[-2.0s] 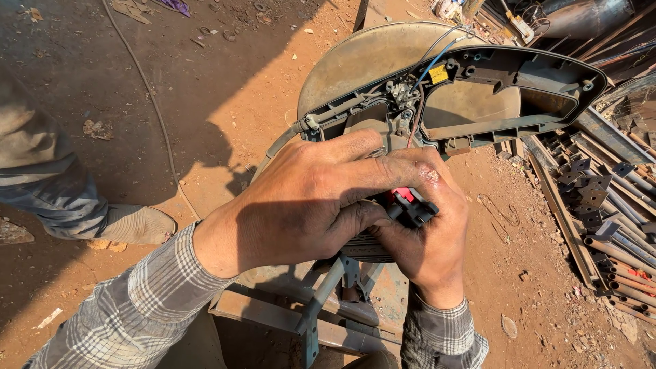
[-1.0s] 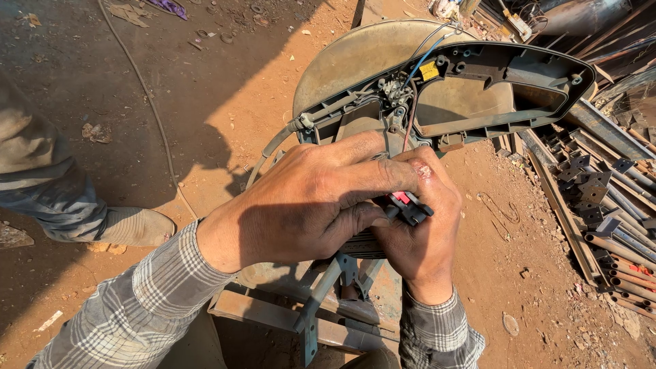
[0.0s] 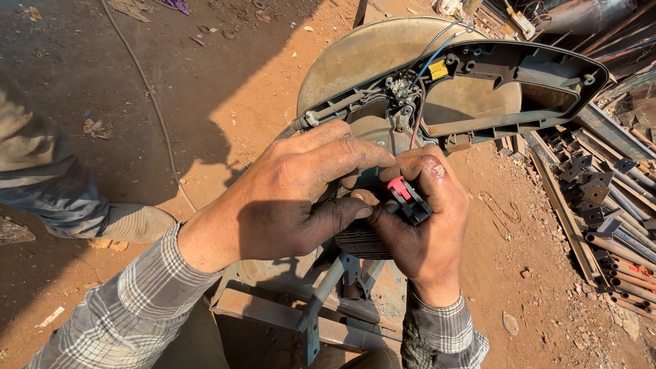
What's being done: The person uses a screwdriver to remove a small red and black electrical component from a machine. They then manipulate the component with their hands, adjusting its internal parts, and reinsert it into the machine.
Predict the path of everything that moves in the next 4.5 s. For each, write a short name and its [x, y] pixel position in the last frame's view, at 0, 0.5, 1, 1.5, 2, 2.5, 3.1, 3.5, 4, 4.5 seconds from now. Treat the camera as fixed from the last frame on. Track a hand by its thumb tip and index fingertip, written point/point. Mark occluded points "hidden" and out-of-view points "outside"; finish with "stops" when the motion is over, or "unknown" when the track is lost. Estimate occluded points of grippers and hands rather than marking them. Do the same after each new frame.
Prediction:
red and black trigger switch: [408, 200] [398, 189] [427, 153] [504, 85] [492, 80] [483, 71] [484, 72] [475, 73] [487, 70] [482, 80]
green-handled screwdriver: hidden hidden [293, 255] hidden hidden hidden hidden hidden hidden [304, 112]
left hand: [372, 216]/[390, 158] [377, 214]/[413, 153] [418, 173]/[406, 134] [429, 65]/[431, 25] [442, 57]/[444, 33] [442, 47]/[453, 20] [450, 44]/[457, 15] [446, 42]/[460, 9] [441, 47]/[453, 9] [429, 85]/[445, 60]
right hand: [366, 201]/[387, 178] [367, 195]/[395, 162] [447, 178]/[463, 152] [535, 94]/[549, 75] [520, 89]/[544, 80] [489, 119]/[518, 108] [527, 89]/[514, 98] [491, 114]/[507, 105] [523, 100]/[543, 63] [509, 113]/[517, 79]

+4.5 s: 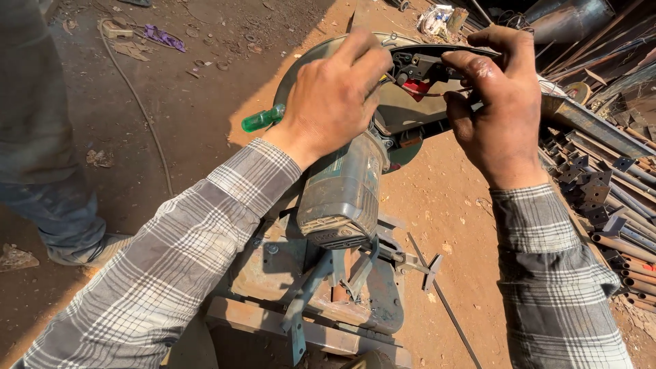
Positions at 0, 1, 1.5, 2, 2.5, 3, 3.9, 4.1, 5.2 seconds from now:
red and black trigger switch: [422, 74] [425, 77] [401, 140] [409, 176] [501, 92] [437, 87] [406, 119] [406, 102] [419, 70]
green-handled screwdriver: [263, 120] [266, 123] [261, 131] [255, 139] hidden hidden [275, 206] hidden hidden
left hand: [376, 84]/[384, 59] [395, 85]/[398, 67] [392, 98]/[393, 77] [394, 127]/[396, 109] [398, 121]/[399, 104] [388, 129]/[398, 102] [384, 141]/[393, 111] [384, 118]/[392, 85] [374, 57]/[376, 42]
right hand: [455, 102]/[450, 68] [454, 95]/[460, 64] [412, 142]/[419, 109] [423, 169]/[437, 152] [472, 112]/[486, 105] [450, 122]/[471, 119] [457, 116]/[450, 90] [441, 102]/[448, 65] [451, 61]/[461, 51]

